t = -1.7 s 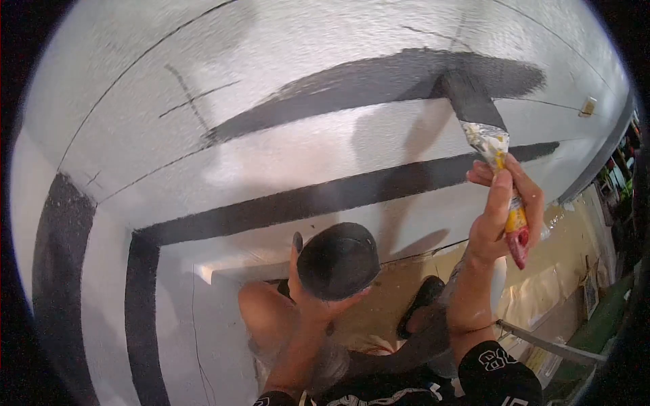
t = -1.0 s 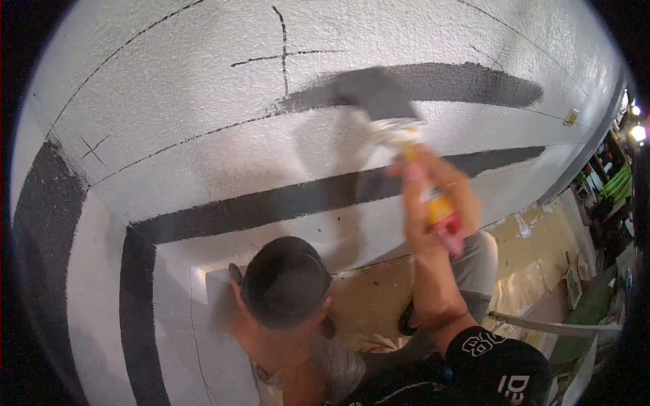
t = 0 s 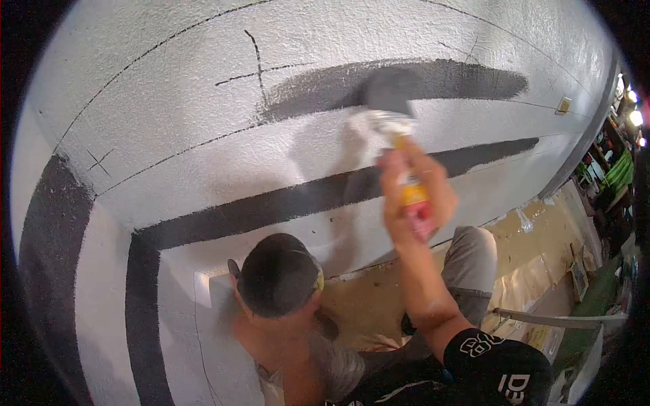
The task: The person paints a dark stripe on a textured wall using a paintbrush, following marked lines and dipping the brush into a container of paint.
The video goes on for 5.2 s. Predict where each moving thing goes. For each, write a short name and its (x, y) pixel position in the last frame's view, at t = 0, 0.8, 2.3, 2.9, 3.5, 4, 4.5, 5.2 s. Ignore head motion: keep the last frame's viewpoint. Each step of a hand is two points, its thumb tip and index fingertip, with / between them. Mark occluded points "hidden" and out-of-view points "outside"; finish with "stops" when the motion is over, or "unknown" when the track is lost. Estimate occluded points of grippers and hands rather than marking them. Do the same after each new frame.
paintbrush with yellow and red handle: (399, 142) (313, 158) (455, 119) (523, 218) (462, 232) (461, 226) (468, 224) (463, 232)
small round paint container: (279, 276) (280, 270) (295, 266) (387, 247) (418, 244) (419, 244) (416, 246) (422, 250)
left hand: (318, 283)/(249, 264) (322, 281)/(247, 262) (332, 278)/(257, 258) (404, 268)/(355, 228) (426, 260)/(397, 220) (422, 261)/(394, 220) (426, 274)/(394, 213) (429, 280)/(402, 216)
right hand: (393, 155)/(406, 143) (338, 170)/(340, 158) (456, 132)/(460, 121) (542, 218)/(539, 208) (469, 239)/(465, 230) (469, 222)/(467, 220) (484, 217)/(474, 209) (486, 252)/(470, 236)

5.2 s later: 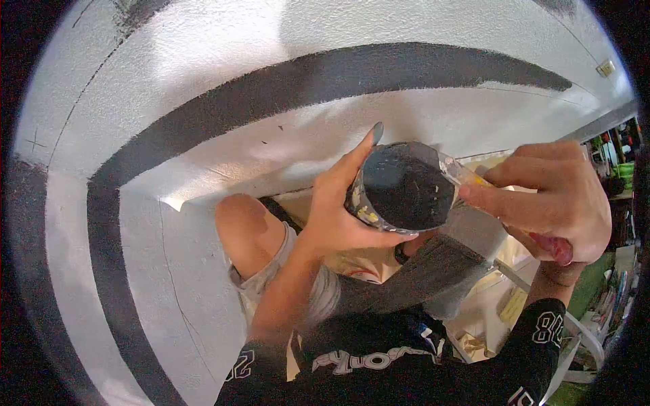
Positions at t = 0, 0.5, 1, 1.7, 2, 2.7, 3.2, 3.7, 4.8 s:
paintbrush with yellow and red handle: (469, 183) (535, 198) (617, 104) (584, 78) (601, 90) (603, 93) (594, 82) (585, 79) (599, 88)
small round paint container: (400, 189) (423, 184) (482, 154) (459, 162) (461, 166) (440, 173) (470, 162) (455, 167) (455, 166)
left hand: (406, 234)/(375, 131) (437, 233)/(401, 130) (498, 191)/(448, 115) (476, 201)/(420, 125) (475, 213)/(434, 126) (456, 212)/(407, 139) (491, 209)/(442, 120) (469, 213)/(429, 141) (476, 216)/(429, 134)
right hand: (499, 227)/(480, 196) (546, 221)/(543, 198) (625, 128)/(620, 109) (583, 92)/(592, 84) (603, 102)/(604, 95) (605, 104)/(604, 96) (598, 99)/(597, 88) (589, 96)/(595, 86) (600, 100)/(604, 94)

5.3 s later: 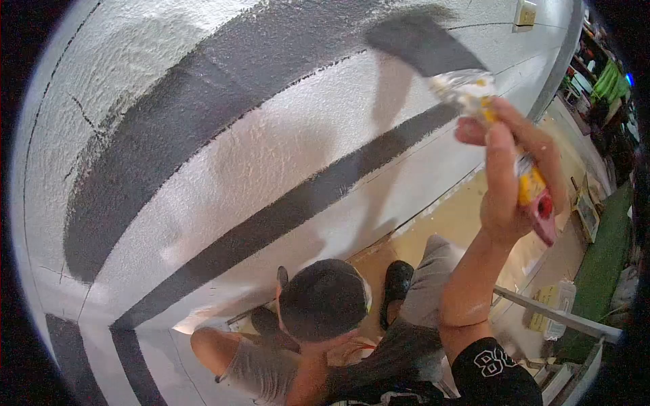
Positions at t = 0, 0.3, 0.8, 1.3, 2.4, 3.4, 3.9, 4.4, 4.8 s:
paintbrush with yellow and red handle: (479, 104) (493, 98) (485, 90) (394, 160) (495, 100) (375, 176) (494, 110) (334, 326) (320, 319)
small round paint container: (323, 299) (320, 301) (313, 305) (318, 304) (315, 304) (315, 305) (309, 305) (281, 301) (281, 309)
left hand: (359, 335)/(292, 282) (353, 340)/(284, 281) (353, 330)/(281, 284) (357, 331)/(281, 284) (352, 338)/(281, 290) (354, 344)/(283, 283) (346, 334)/(265, 284) (316, 317)/(237, 277) (309, 322)/(229, 285)
right hand: (487, 129)/(490, 102) (496, 119)/(502, 96) (490, 115)/(496, 90) (414, 179)/(420, 144) (513, 122)/(505, 102) (406, 184)/(410, 144) (489, 136)/(502, 112) (362, 352)/(348, 317) (343, 334)/(337, 303)

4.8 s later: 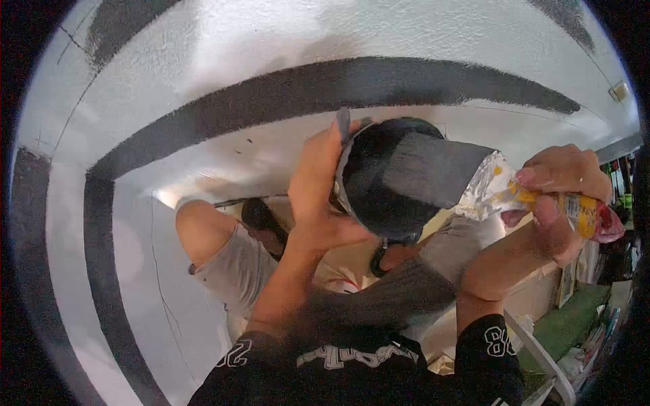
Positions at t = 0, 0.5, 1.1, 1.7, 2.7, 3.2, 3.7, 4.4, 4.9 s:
paintbrush with yellow and red handle: (498, 189) (468, 191) (470, 194) (491, 201) (474, 202) (480, 204) (504, 215) (520, 250) (530, 202)
small round paint container: (391, 179) (404, 182) (416, 199) (412, 202) (411, 192) (416, 191) (404, 181) (412, 191) (401, 183)
left hand: (401, 212)/(343, 116) (387, 184)/(351, 113) (399, 208)/(369, 121) (406, 250)/(383, 129) (413, 246)/(390, 127) (415, 248)/(382, 122) (411, 232)/(359, 111) (412, 233)/(369, 118) (407, 224)/(360, 125)
right hand: (539, 204)/(536, 170) (474, 212)/(486, 179) (473, 204)/(483, 168) (521, 222)/(512, 191) (478, 249)/(466, 213) (488, 261)/(478, 221) (523, 259)/(532, 228) (547, 283)/(552, 250) (581, 181)/(566, 180)

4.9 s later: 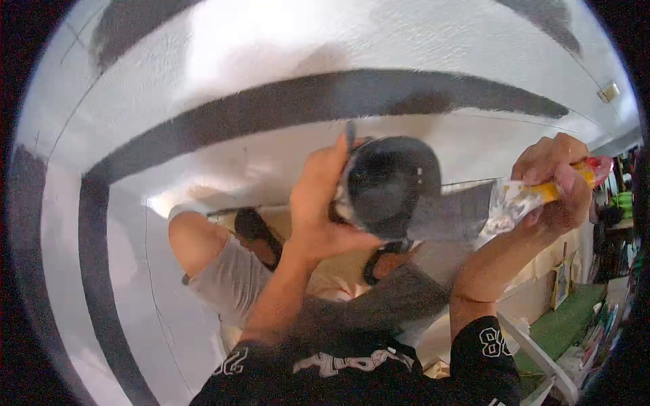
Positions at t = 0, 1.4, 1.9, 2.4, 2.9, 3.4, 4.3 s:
paintbrush with yellow and red handle: (513, 201) (575, 98) (595, 115) (568, 101) (559, 101) (587, 115) (573, 106)
small round paint container: (389, 189) (392, 187) (410, 185) (406, 186) (409, 183) (404, 181) (387, 185)
left hand: (395, 228)/(349, 134) (407, 231)/(347, 153) (431, 228)/(368, 151) (431, 236)/(368, 141) (432, 231)/(372, 135) (425, 228)/(374, 142) (420, 222)/(343, 146)
right hand: (562, 177)/(548, 178) (577, 118)/(582, 105) (590, 125)/(599, 118) (561, 115)/(577, 104) (557, 120)/(576, 103) (586, 130)/(592, 123) (580, 125)/(587, 120)

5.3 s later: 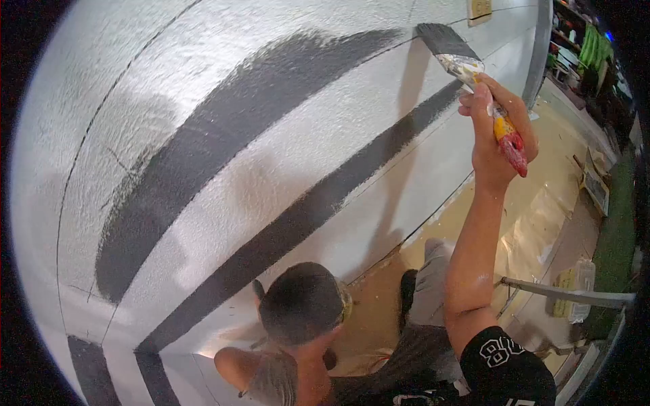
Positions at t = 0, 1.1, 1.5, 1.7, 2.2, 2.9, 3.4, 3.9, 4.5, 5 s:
paintbrush with yellow and red handle: (474, 81) (432, 107) (478, 75) (448, 89) (471, 76) (460, 81) (399, 118) (442, 71) (423, 74) (463, 63)
small round paint container: (305, 303) (314, 301) (310, 302) (311, 301) (310, 301) (307, 303) (307, 303) (297, 308) (282, 312) (223, 324)
left hand: (332, 324)/(263, 293) (330, 324)/(286, 294) (328, 328)/(278, 297) (328, 327)/(274, 296) (335, 327)/(272, 296) (337, 324)/(274, 299) (324, 323)/(262, 306) (325, 320)/(262, 301) (308, 327)/(245, 312) (256, 334)/(202, 327)
right hand: (478, 89)/(479, 79) (441, 118)/(444, 102) (476, 87)/(477, 72) (459, 96)/(458, 81) (474, 86)/(475, 73) (462, 96)/(466, 84) (416, 136)/(412, 114) (445, 85)/(447, 68) (424, 95)/(427, 78) (471, 68)/(467, 56)

